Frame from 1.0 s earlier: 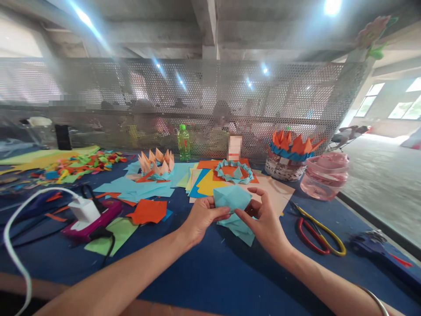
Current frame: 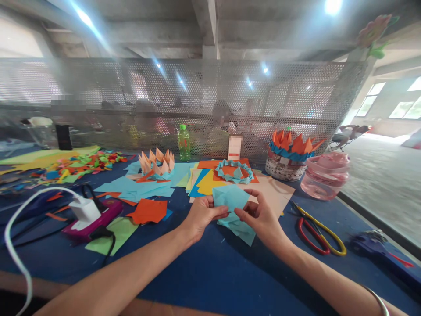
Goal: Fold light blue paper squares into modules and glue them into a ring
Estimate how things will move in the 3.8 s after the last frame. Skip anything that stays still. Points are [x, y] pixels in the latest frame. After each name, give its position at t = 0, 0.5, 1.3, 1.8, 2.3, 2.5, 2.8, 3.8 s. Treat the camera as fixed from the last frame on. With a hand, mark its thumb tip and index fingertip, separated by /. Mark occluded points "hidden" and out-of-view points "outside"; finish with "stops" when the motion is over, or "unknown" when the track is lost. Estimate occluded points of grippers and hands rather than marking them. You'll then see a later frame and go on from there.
left hand: [234, 208]/[230, 204] [236, 209]/[234, 211] [231, 210]/[225, 214] [232, 207]/[227, 211] [229, 204]/[228, 204] [227, 205]/[226, 205] [229, 204]/[225, 202] [230, 204]/[228, 201]
right hand: [237, 208]/[244, 193] [236, 209]/[244, 194] [233, 215]/[239, 199] [236, 209]/[242, 197] [240, 211]/[244, 192] [247, 211]/[240, 197] [239, 215]/[235, 213] [244, 163]/[245, 161]

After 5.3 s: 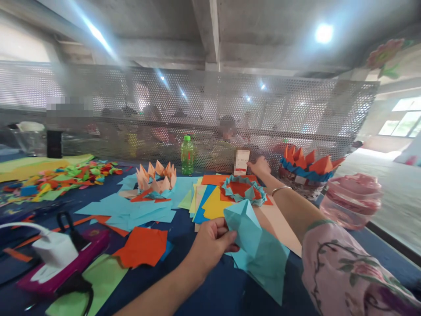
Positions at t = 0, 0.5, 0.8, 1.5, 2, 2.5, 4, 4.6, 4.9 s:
light blue folded paper module: [243, 224] [241, 224] [241, 223] [250, 232] [250, 235] [252, 233] stops
left hand: [246, 231]/[244, 229] [246, 235]/[242, 231] [248, 238]/[243, 233] [264, 258]/[254, 243] [266, 259]/[258, 250] [268, 262]/[259, 253] [266, 263]/[256, 251] [263, 259]/[256, 247] [260, 257]/[254, 247]
right hand: [249, 163]/[258, 160] [267, 201]/[259, 195] [267, 255]/[245, 240] [260, 243]/[263, 243] [260, 245]/[264, 245] [258, 244]/[265, 249] [258, 250]/[269, 225] [264, 241]/[264, 220] [258, 251]/[261, 222]

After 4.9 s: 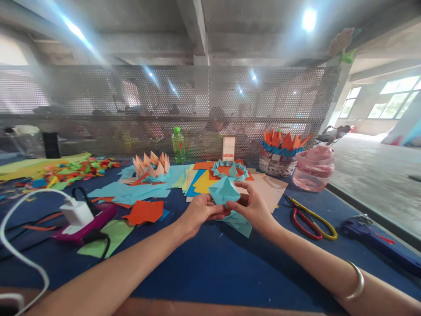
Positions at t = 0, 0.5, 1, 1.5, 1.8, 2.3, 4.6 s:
light blue folded paper module: [224, 191] [226, 193] [226, 201] [228, 204] [231, 208] [232, 210] [230, 214]
left hand: [230, 206]/[228, 203] [233, 208]/[228, 202] [221, 190]/[219, 191] [227, 207]/[225, 195] [230, 218]/[228, 209] [222, 217]/[233, 218] [220, 224]/[225, 227]
right hand: [228, 202]/[234, 186] [226, 204]/[232, 188] [229, 209]/[231, 192] [235, 199]/[238, 190] [238, 202]/[238, 191] [238, 207]/[234, 197] [237, 213]/[240, 219]

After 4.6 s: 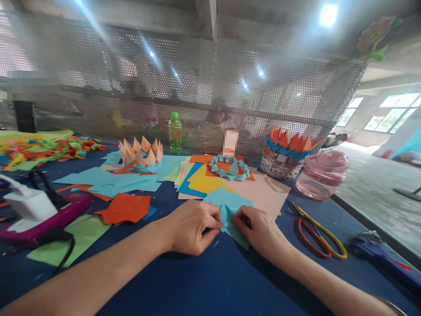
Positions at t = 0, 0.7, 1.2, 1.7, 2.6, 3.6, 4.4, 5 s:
left hand: [216, 231]/[222, 235] [223, 237]/[214, 237] [224, 239]/[213, 239] [222, 239]/[212, 239] [220, 213]/[225, 211] [223, 210]/[224, 208] [233, 224]/[231, 203] [218, 215]/[224, 223]
right hand: [235, 218]/[239, 225] [236, 218]/[238, 221] [238, 219]/[243, 216] [237, 219]/[243, 211] [241, 221]/[238, 206] [240, 213]/[232, 202] [244, 215]/[243, 219] [238, 220]/[236, 225]

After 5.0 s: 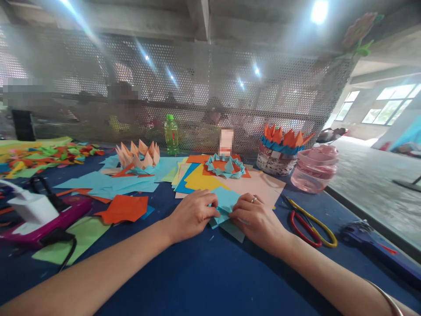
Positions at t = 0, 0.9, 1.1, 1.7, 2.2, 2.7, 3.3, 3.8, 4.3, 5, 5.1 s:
left hand: [213, 212]/[219, 219] [223, 220]/[227, 217] [223, 221]/[228, 223] [220, 213]/[216, 222] [220, 213]/[218, 217] [211, 211]/[217, 211] [213, 223]/[216, 228] [210, 240]/[210, 242] [222, 233]/[231, 219] [216, 207]/[219, 200] [218, 207]/[222, 199]
right hand: [232, 216]/[230, 221] [233, 219]/[232, 223] [232, 220]/[231, 221] [232, 215]/[234, 218] [231, 216]/[236, 219] [235, 217]/[234, 210] [242, 220]/[220, 220] [243, 220]/[220, 220] [245, 223]/[227, 227] [240, 221]/[223, 223] [240, 220]/[222, 222]

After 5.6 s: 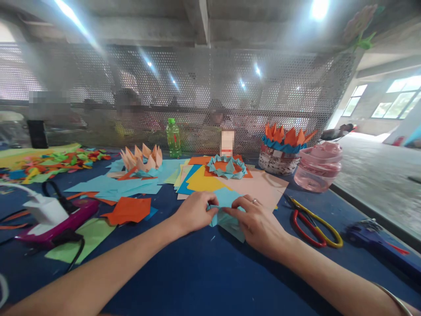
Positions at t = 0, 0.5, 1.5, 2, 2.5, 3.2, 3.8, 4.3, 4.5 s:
light blue folded paper module: [221, 212] [229, 202] [238, 215] [232, 214] [231, 217] stops
left hand: [216, 208]/[218, 209] [232, 208]/[228, 207] [224, 219]/[230, 221] [220, 220]/[228, 221] [226, 225]/[230, 222] [228, 213]/[227, 218] [225, 210]/[222, 216] stops
right hand: [241, 215]/[223, 209] [234, 204]/[235, 211] [238, 226]/[237, 216] [240, 217]/[239, 221] [241, 215]/[238, 219] [239, 216]/[241, 217] stops

